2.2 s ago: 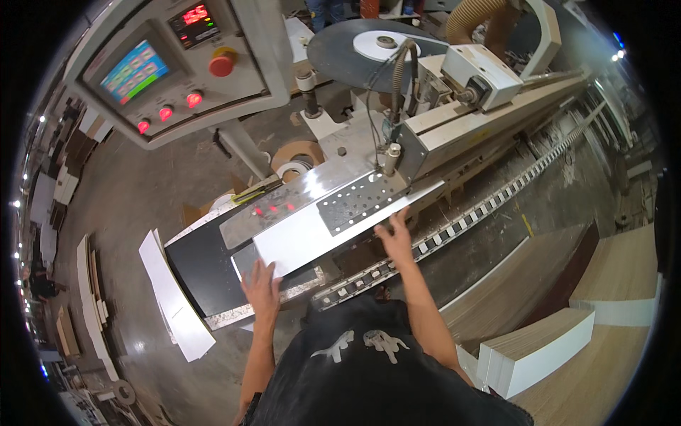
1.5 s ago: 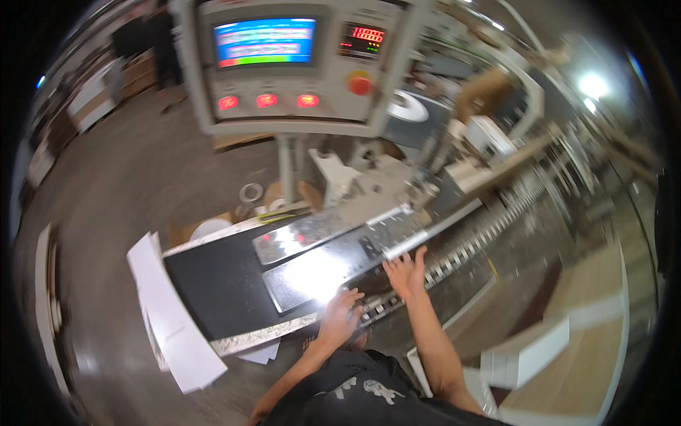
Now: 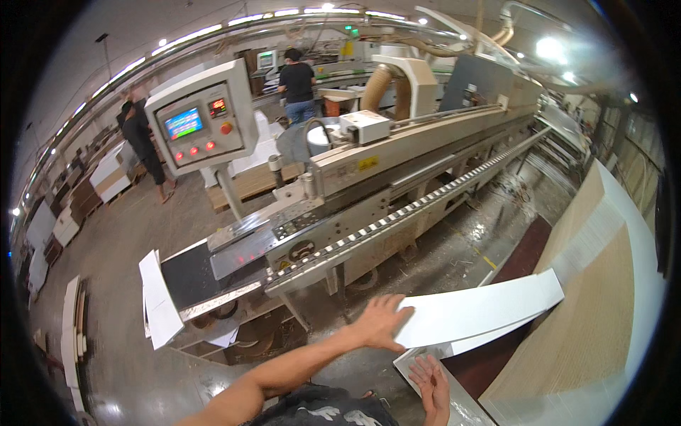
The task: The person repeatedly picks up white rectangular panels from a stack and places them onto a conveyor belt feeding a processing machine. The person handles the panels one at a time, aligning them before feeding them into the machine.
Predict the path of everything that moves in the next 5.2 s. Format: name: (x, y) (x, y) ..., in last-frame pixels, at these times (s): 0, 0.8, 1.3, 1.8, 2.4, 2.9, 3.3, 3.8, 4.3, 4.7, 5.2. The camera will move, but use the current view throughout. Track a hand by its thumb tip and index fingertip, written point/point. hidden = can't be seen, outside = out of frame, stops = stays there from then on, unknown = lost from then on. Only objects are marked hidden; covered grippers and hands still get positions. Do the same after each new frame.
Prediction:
white rectangular panel: (484, 309) (241, 284) (231, 265) (237, 253) (276, 231) (298, 216) (333, 213) (352, 190) stops
white rectangular panel: hidden hidden hidden (505, 302) (505, 302) (505, 302) (505, 302) (505, 302) (505, 302) (510, 307) (442, 316)
left hand: (400, 348)/(411, 307) (195, 323)/(195, 316) (197, 307)/(190, 297) (197, 308)/(189, 296) (233, 291)/(222, 275) (282, 266)/(267, 254) (266, 272)/(261, 261) (279, 284)/(280, 272) (433, 340)/(438, 299) (454, 351)/(462, 315) (357, 353)/(376, 316)
right hand: (438, 365)/(427, 358) (282, 287)/(285, 284) (263, 273)/(282, 265) (253, 276)/(285, 258) (297, 254)/(323, 228) (300, 238)/(292, 251) (340, 221)/(330, 232) (352, 271)/(343, 275) (397, 370)/(389, 362) (434, 404)/(427, 394) (434, 364)/(427, 354)

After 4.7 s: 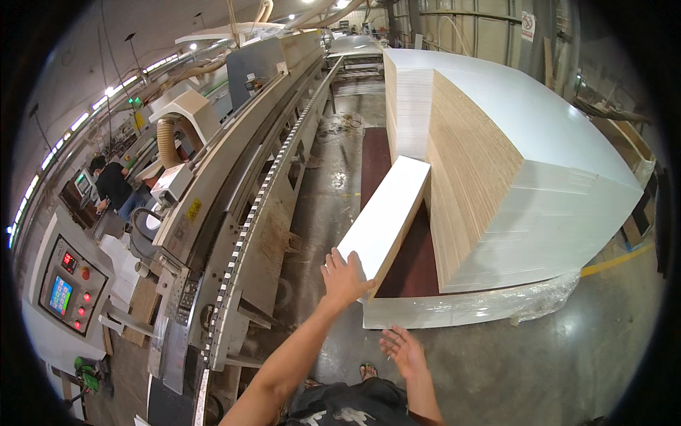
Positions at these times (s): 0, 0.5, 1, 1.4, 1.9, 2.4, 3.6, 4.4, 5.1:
white rectangular panel: (385, 215) (327, 272) (209, 371) (188, 381) (174, 364) (168, 344) (182, 283) (205, 225) hidden
left hand: (373, 284)/(351, 255) (303, 351)/(285, 315) outside/(204, 417) outside/(188, 420) (200, 421)/(181, 408) (195, 407)/(182, 402) (192, 369)/(187, 367) (239, 357)/(239, 346) (332, 265)/(315, 254)
right hand: (404, 331)/(393, 329) (368, 306)/(358, 304) (237, 349)/(240, 351) (210, 360)/(218, 358) (204, 356)/(216, 334) (211, 344)/(210, 324) (193, 294)/(206, 303) (328, 316)/(344, 307) (330, 300)/(354, 283)

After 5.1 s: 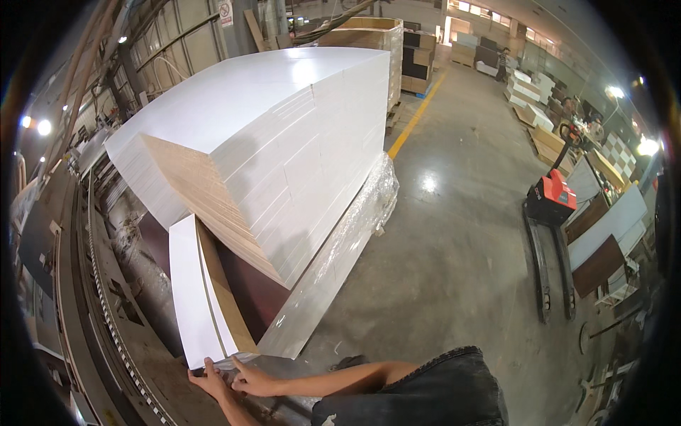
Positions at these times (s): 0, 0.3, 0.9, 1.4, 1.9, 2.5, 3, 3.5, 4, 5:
white rectangular panel: (193, 293) (187, 300) (212, 402) outside outside outside outside outside outside outside
left hand: (206, 360)/(191, 365) (199, 358)/(185, 365) outside outside outside outside outside outside outside outside
right hand: (231, 385)/(230, 355) (235, 383)/(230, 365) (243, 385)/(245, 382) outside outside outside outside outside outside (210, 346)/(191, 320)

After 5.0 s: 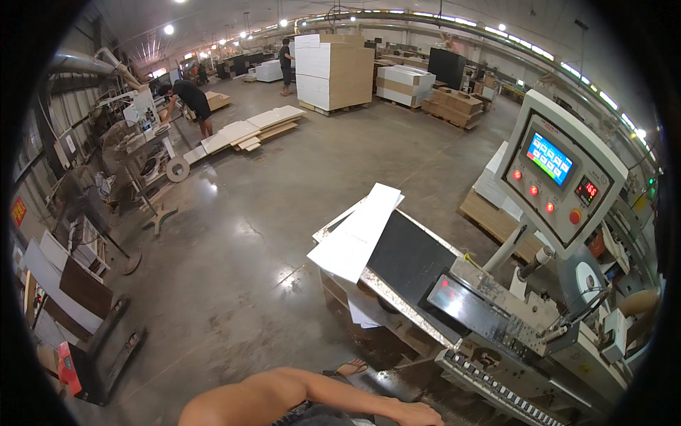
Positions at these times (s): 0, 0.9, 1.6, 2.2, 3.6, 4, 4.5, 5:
white rectangular panel: hidden hidden hidden hidden (454, 317) (466, 318) (488, 333) (517, 353)
left hand: outside outside outside outside (392, 288)/(394, 276) (387, 293)/(397, 275) (423, 309)/(434, 290) (469, 335)/(473, 316)
right hand: outside outside outside outside (465, 335)/(469, 354) (468, 341)/(483, 346) (496, 359)/(508, 357) (469, 420)/(471, 425)

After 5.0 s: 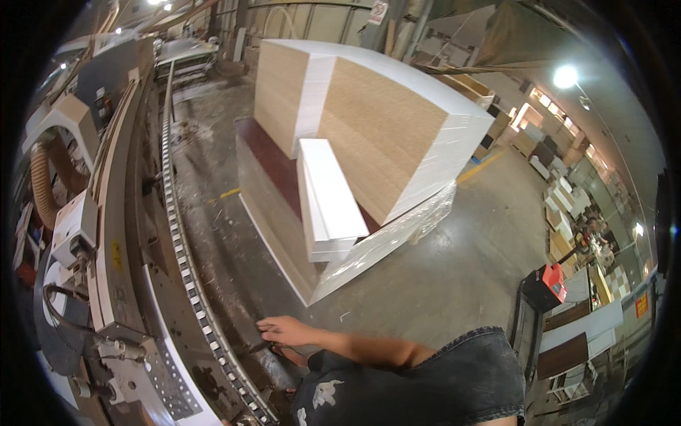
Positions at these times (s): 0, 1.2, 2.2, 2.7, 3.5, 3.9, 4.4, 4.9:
white rectangular panel: (331, 186) (335, 225) outside outside (179, 406) (165, 378) (159, 336) (164, 256)
left hand: (223, 421)/outside (327, 301)/(316, 300) outside outside outside outside outside (267, 366)/(252, 358)
right hand: (263, 337)/(259, 324) (341, 314)/(337, 315) outside/(268, 425) outside/(219, 400) (217, 405)/(195, 369) (187, 381)/(188, 356) (182, 370)/(190, 370) (310, 300)/(299, 297)

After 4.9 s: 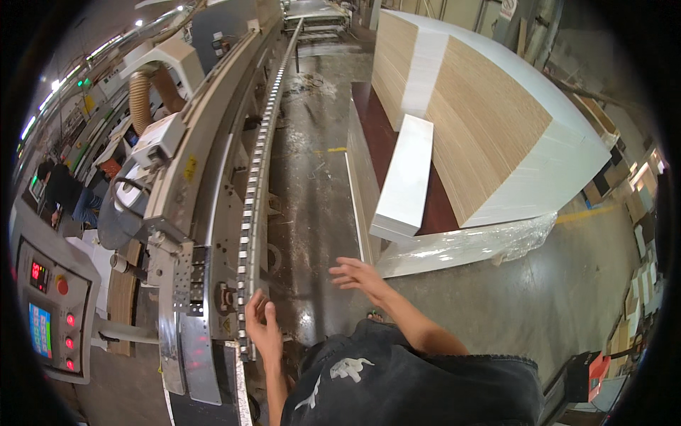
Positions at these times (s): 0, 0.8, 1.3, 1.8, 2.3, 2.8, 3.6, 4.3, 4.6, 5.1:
white rectangular panel: (408, 170) (403, 175) (333, 283) (238, 387) (204, 375) (193, 361) (191, 283) (205, 233) (209, 201) hidden
left hand: (269, 305)/(261, 292) (379, 228)/(360, 219) (267, 359)/(267, 354) outside (237, 425)/outside (244, 424)/outside (225, 356)/(204, 366) (221, 360)/(211, 354) (219, 355)/(211, 345) (334, 307)/(328, 296)
right hand: (345, 267)/(339, 261) (402, 257)/(405, 237) (392, 253)/(377, 254) (253, 338)/(254, 339) (217, 342)/(223, 309) (223, 345)/(219, 298) (210, 269)/(225, 247) (226, 254)/(231, 266) (278, 283)/(286, 260) (407, 233)/(416, 218)

